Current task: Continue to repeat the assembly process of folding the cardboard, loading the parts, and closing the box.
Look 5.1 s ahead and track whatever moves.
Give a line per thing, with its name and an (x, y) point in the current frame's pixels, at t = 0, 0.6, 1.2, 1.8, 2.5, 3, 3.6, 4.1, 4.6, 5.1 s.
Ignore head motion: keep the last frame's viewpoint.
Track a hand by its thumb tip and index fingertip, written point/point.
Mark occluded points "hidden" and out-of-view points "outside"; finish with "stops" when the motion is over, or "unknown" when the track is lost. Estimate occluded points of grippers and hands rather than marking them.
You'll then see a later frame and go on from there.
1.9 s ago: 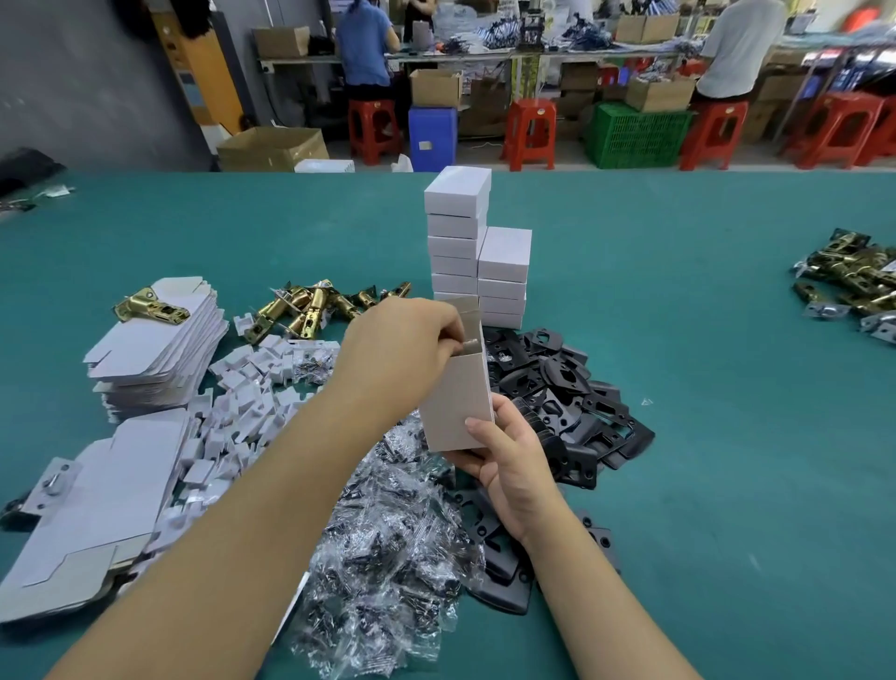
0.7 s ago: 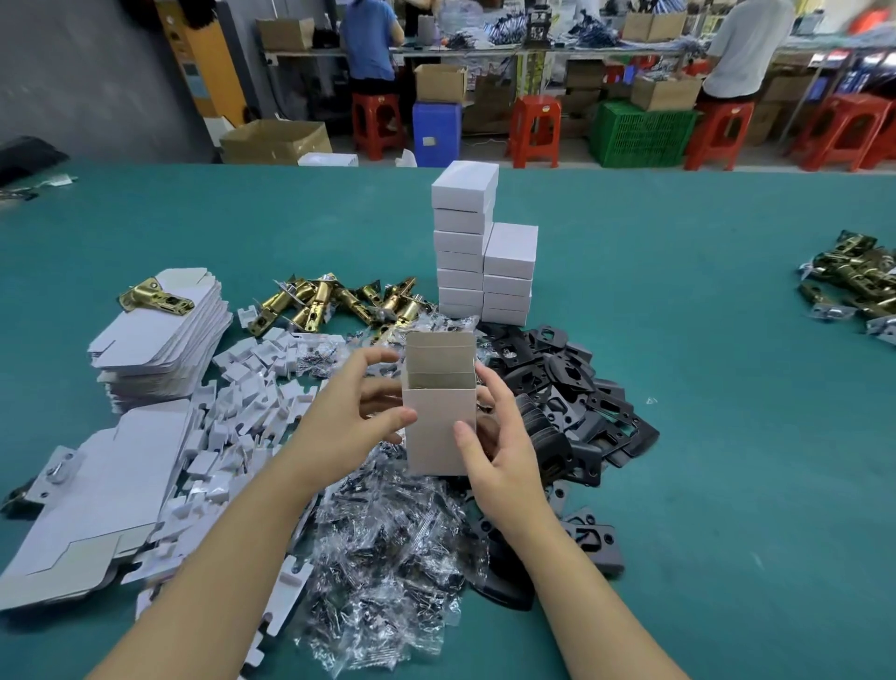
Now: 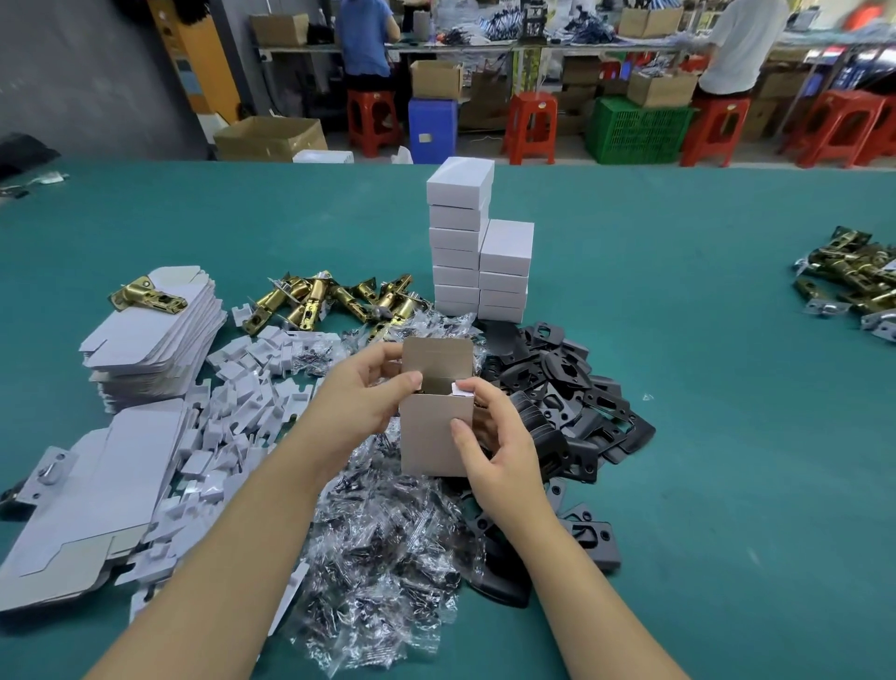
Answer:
white cardboard box: (435, 425) (438, 425) (440, 432) (443, 436) (438, 414) (492, 321) (519, 225) (504, 227) stops
left hand: (417, 373)/(424, 352) (424, 382)/(435, 389) (435, 402)/(450, 373) (439, 408)/(458, 383) (421, 415)/(430, 383) (431, 369)/(426, 306) (414, 377)/(407, 350) (419, 371)/(417, 350) (417, 372)/(421, 356) (377, 339)/(394, 328)
right hand: (456, 422)/(455, 386) (462, 408)/(479, 376) (473, 398)/(469, 375) (480, 402)/(468, 376) (475, 400)/(480, 375) (520, 337)/(510, 336) (545, 235)/(545, 230) (533, 227)/(523, 246) (425, 395)/(415, 381) (387, 496)/(386, 484)

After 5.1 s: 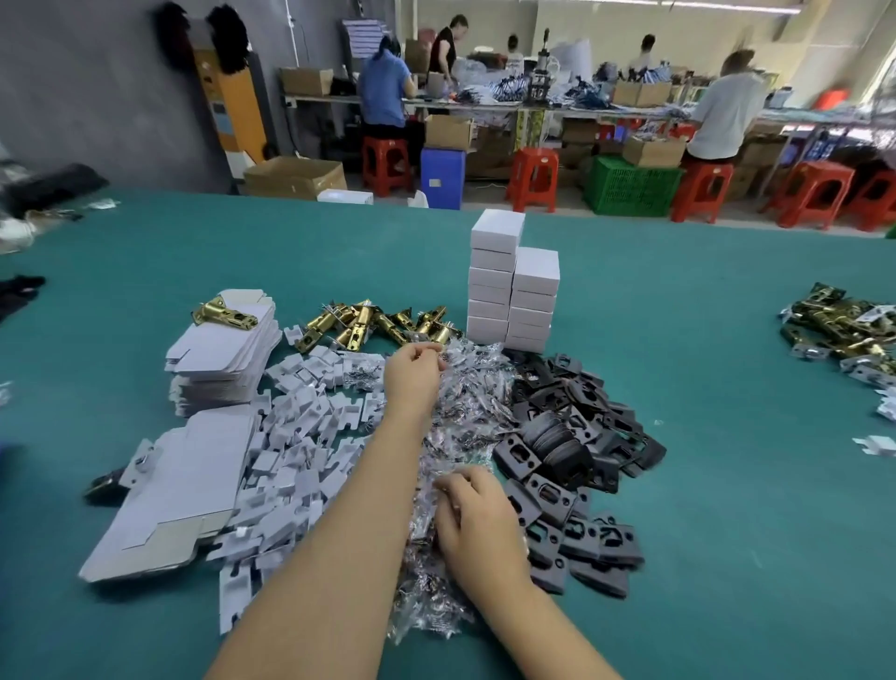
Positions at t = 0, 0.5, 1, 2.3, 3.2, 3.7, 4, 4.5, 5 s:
white cardboard box: (182, 477) (229, 480) (136, 495) (496, 447) (492, 480) (488, 459) (481, 453) (475, 467) (481, 489)
left hand: (428, 359)/(443, 350) (238, 427)/(235, 422) (227, 446)/(232, 452) (490, 431)/(484, 368) (504, 437)/(456, 439) (463, 419)/(476, 399) (466, 416)/(458, 382) (451, 410)/(450, 371) (456, 424)/(463, 411)
right hand: (440, 494)/(437, 485) (440, 486)/(434, 478) (446, 472)/(436, 469) (532, 392)/(468, 407) (489, 432)/(449, 433) (500, 428)/(487, 418) (497, 423)/(517, 361) (497, 431)/(494, 400) (505, 428)/(495, 407)

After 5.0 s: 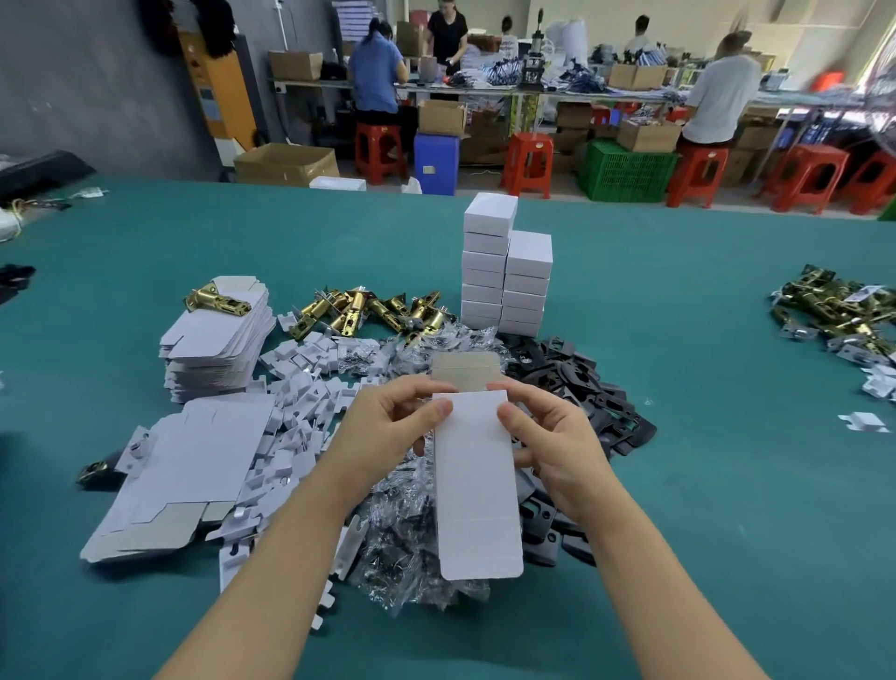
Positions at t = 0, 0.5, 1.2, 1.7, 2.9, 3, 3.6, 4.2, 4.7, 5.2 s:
white cardboard box: (475, 465) (478, 481) (485, 511) (482, 470) (490, 496) (493, 500) (506, 494) (490, 395) (499, 386) (493, 386)
left hand: (449, 403)/(457, 391) (449, 408)/(456, 387) (470, 417)/(485, 414) (438, 377)/(453, 373) (460, 416)/(486, 390) (456, 418)/(488, 397) (465, 403)/(490, 378) (474, 432)/(483, 401) (367, 331)/(368, 339) (356, 329)/(336, 338)
right hand: (498, 406)/(488, 386) (495, 415)/(491, 390) (483, 427)/(465, 424) (491, 428)/(478, 393) (498, 446)/(483, 394) (498, 445)/(482, 397) (503, 444)/(484, 413) (507, 410)/(493, 379) (484, 412)/(499, 388) (487, 410)/(496, 384)

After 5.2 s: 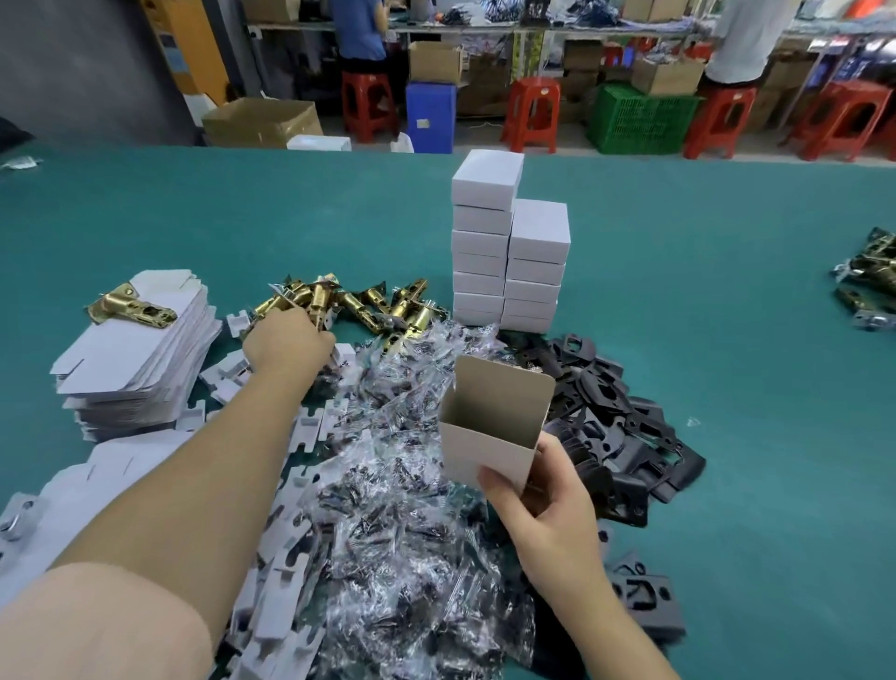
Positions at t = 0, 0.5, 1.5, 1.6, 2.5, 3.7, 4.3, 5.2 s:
white cardboard box: (491, 432) (494, 430) (493, 447) (497, 448) (499, 434) (481, 441) (486, 458) hidden
brass door latch: (319, 301) (331, 222) (540, 447) (547, 437) hidden hidden hidden hidden
left hand: (322, 332)/(297, 345) (300, 227)/(284, 233) (514, 387)/(508, 376) (524, 403)/(517, 391) (347, 413)/(350, 395) (316, 350)/(328, 344) (508, 388)/(517, 364) (608, 490)/(617, 469)
right hand: (483, 469)/(496, 429) (482, 468)/(499, 433) (485, 477)/(495, 433) (490, 474)/(499, 430) (490, 461)/(516, 429) (478, 473)/(496, 425) (478, 476)/(493, 430) unknown

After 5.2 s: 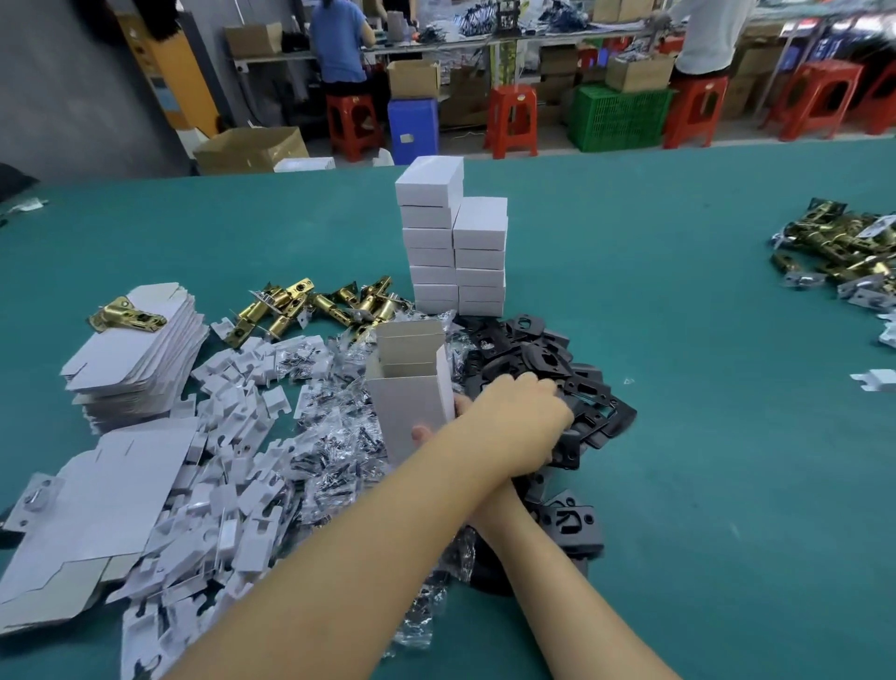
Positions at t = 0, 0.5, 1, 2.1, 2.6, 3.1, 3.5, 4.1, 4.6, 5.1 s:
white cardboard box: hidden hidden (421, 414) (422, 418) (447, 389) (443, 392) (440, 395) (429, 404) (430, 399) (421, 412)
small clear bag of screws: hidden hidden hidden hidden hidden (361, 392) (338, 329) (437, 364) (426, 362) (417, 381)

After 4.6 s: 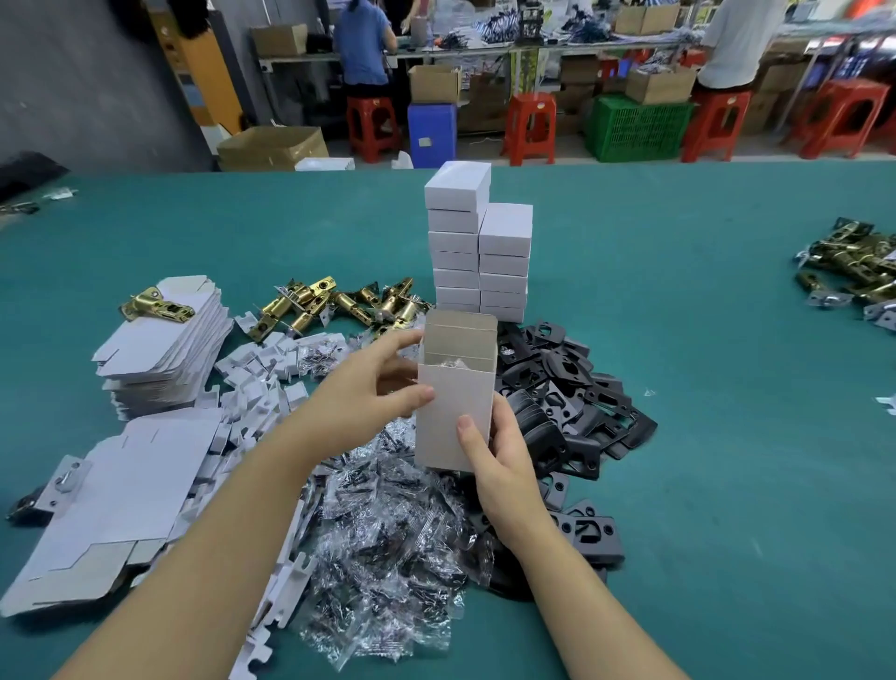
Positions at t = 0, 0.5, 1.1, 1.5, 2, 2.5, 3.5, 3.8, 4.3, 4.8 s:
white cardboard box: (455, 401) (445, 414) (440, 421) (440, 426) (438, 430) (442, 435) (448, 441) (445, 439) stops
small clear bag of screws: (452, 365) (442, 383) (439, 389) (441, 392) hidden hidden hidden hidden hidden hidden
left hand: (431, 391)/(436, 331) (417, 409)/(432, 374) (415, 376)/(431, 365) (410, 381)/(440, 361) (435, 404)/(444, 383) (440, 406)/(456, 375) (450, 405)/(476, 382) (443, 405)/(471, 381) (437, 404)/(466, 382) (440, 420)/(444, 367)
right hand: (456, 417)/(461, 384) (462, 424)/(466, 377) (459, 428)/(459, 384) (469, 414)/(464, 375) (471, 415)/(469, 378) (472, 411)/(470, 376) (483, 410)/(471, 383) (479, 410)/(476, 384) (479, 419)/(469, 410) (481, 415)/(475, 405)

